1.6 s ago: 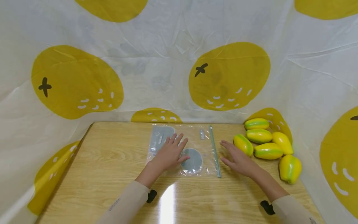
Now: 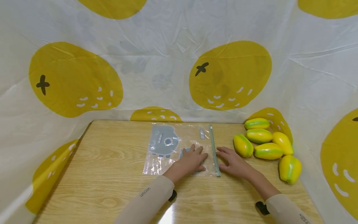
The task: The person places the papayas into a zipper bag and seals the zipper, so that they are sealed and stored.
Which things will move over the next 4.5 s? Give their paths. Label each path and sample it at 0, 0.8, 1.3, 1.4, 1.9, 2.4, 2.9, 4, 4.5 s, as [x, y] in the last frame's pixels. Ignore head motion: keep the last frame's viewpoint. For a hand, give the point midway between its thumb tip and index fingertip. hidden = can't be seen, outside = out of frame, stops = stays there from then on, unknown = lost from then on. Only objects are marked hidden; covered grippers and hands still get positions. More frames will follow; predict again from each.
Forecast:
left hand: [211, 162] [211, 161] [215, 155] [215, 154] [215, 152] [215, 152] [213, 153] [213, 154] [209, 154]

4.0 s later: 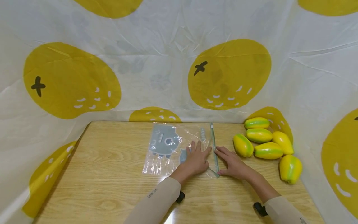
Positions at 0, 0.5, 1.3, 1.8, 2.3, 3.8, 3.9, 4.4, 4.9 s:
right hand: [220, 162] [220, 162] [220, 162] [220, 160] [220, 158] [217, 153] stops

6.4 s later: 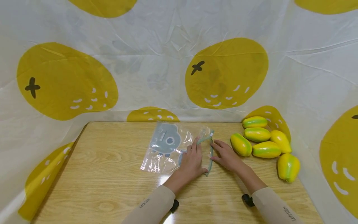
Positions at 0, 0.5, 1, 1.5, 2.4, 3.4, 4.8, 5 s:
clear zipper bag with gray bear print: [180, 149] [179, 148] [178, 147] [175, 146] stops
yellow-green papaya: [241, 144] [241, 144] [241, 144] [239, 144] [235, 144] [212, 142] [196, 141] [196, 141]
left hand: [208, 157] [208, 156] [206, 155] [204, 153] stops
right hand: [215, 151] [215, 150] [222, 144] [239, 142] [238, 144] [219, 142] [207, 142] [206, 142]

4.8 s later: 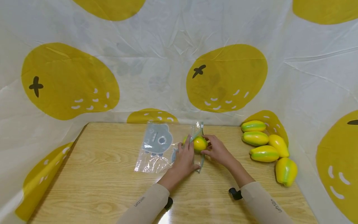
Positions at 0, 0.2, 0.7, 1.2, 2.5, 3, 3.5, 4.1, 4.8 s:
yellow-green papaya: [195, 142] [195, 143] [191, 140] [187, 139] [184, 137] stops
yellow-green papaya: [265, 154] [265, 154] [265, 154] [265, 154] [265, 154] [265, 154] [263, 153] [258, 155] [251, 153]
right hand: [206, 144] [205, 144] [202, 143] [200, 142] [233, 142] [258, 146] [265, 152] [260, 155] [254, 153]

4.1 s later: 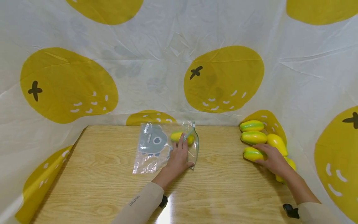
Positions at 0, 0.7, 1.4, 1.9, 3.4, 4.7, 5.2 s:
yellow-green papaya: [182, 138] [182, 138] [182, 138] [182, 138] [172, 136] [163, 135] [161, 134]
yellow-green papaya: [256, 155] [249, 153] [225, 143] [211, 141] [194, 140] [185, 138] [183, 136]
right hand: [258, 155] [252, 153] [230, 143] [215, 141] [204, 140] [199, 142] [198, 141]

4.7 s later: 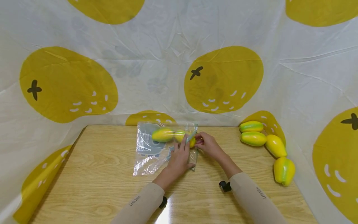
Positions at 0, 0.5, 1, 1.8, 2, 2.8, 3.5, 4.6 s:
yellow-green papaya: [284, 171] [284, 171] [284, 171] [284, 171] [284, 171] [281, 171] [277, 175] [250, 158]
right hand: [199, 142] [198, 142] [213, 144] [259, 147] [269, 150] [283, 161] [280, 165] [253, 148]

